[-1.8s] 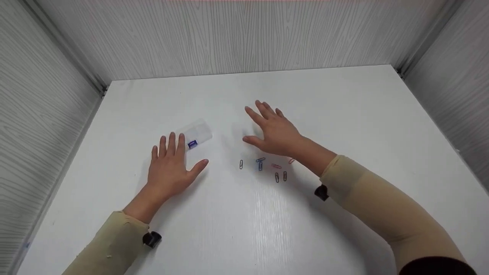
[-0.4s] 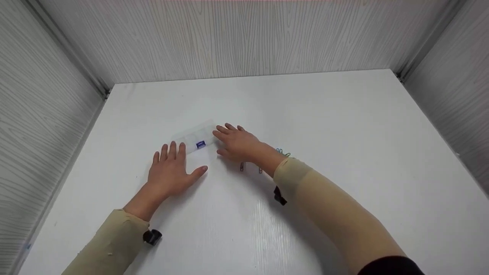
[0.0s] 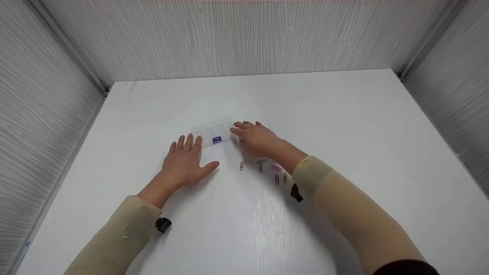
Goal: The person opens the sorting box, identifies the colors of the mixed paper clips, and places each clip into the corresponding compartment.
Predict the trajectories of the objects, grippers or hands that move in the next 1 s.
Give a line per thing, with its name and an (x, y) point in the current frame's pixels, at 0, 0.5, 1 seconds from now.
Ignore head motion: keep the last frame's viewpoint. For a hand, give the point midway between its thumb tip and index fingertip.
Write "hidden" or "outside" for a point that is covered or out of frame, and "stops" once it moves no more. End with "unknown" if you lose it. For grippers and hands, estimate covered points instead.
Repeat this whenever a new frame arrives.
clear plastic sorting box with blue latch: (213, 132) (239, 130) (254, 130)
left hand: (204, 146) (227, 141) (241, 140)
right hand: (232, 131) (256, 129) (272, 131)

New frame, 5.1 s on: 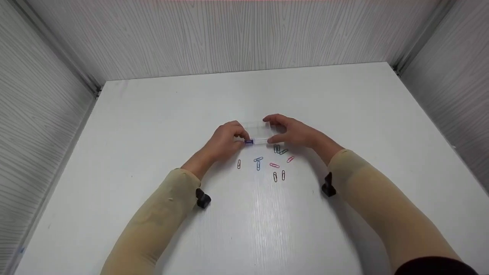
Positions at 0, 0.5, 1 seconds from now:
left hand: (243, 138) (240, 135) (232, 132)

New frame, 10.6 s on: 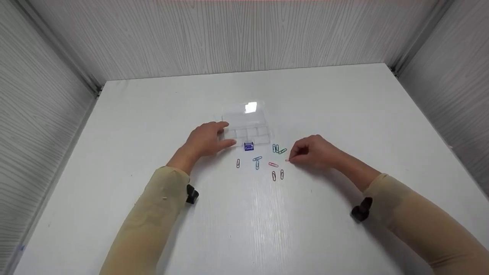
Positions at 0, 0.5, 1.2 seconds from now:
pink paper clip: (288, 160) (281, 130) (263, 123)
right hand: (288, 157) (279, 126) (263, 118)

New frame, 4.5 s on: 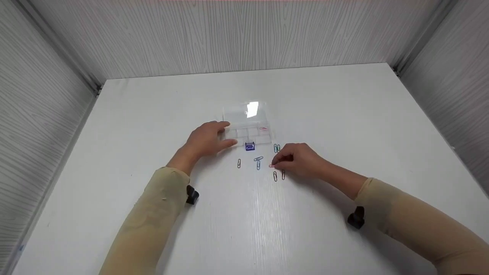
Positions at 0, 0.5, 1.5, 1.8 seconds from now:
pink paper clip: (273, 166) (272, 166) (273, 164) (274, 156)
right hand: (271, 163) (271, 164) (272, 161) (274, 153)

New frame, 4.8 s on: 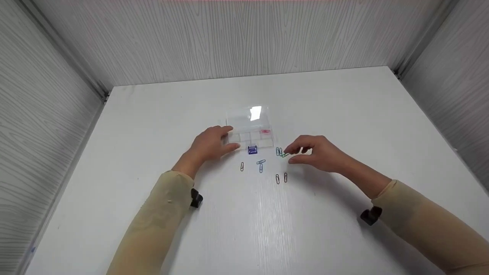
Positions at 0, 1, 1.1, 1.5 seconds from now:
right hand: (284, 154) (283, 171) stops

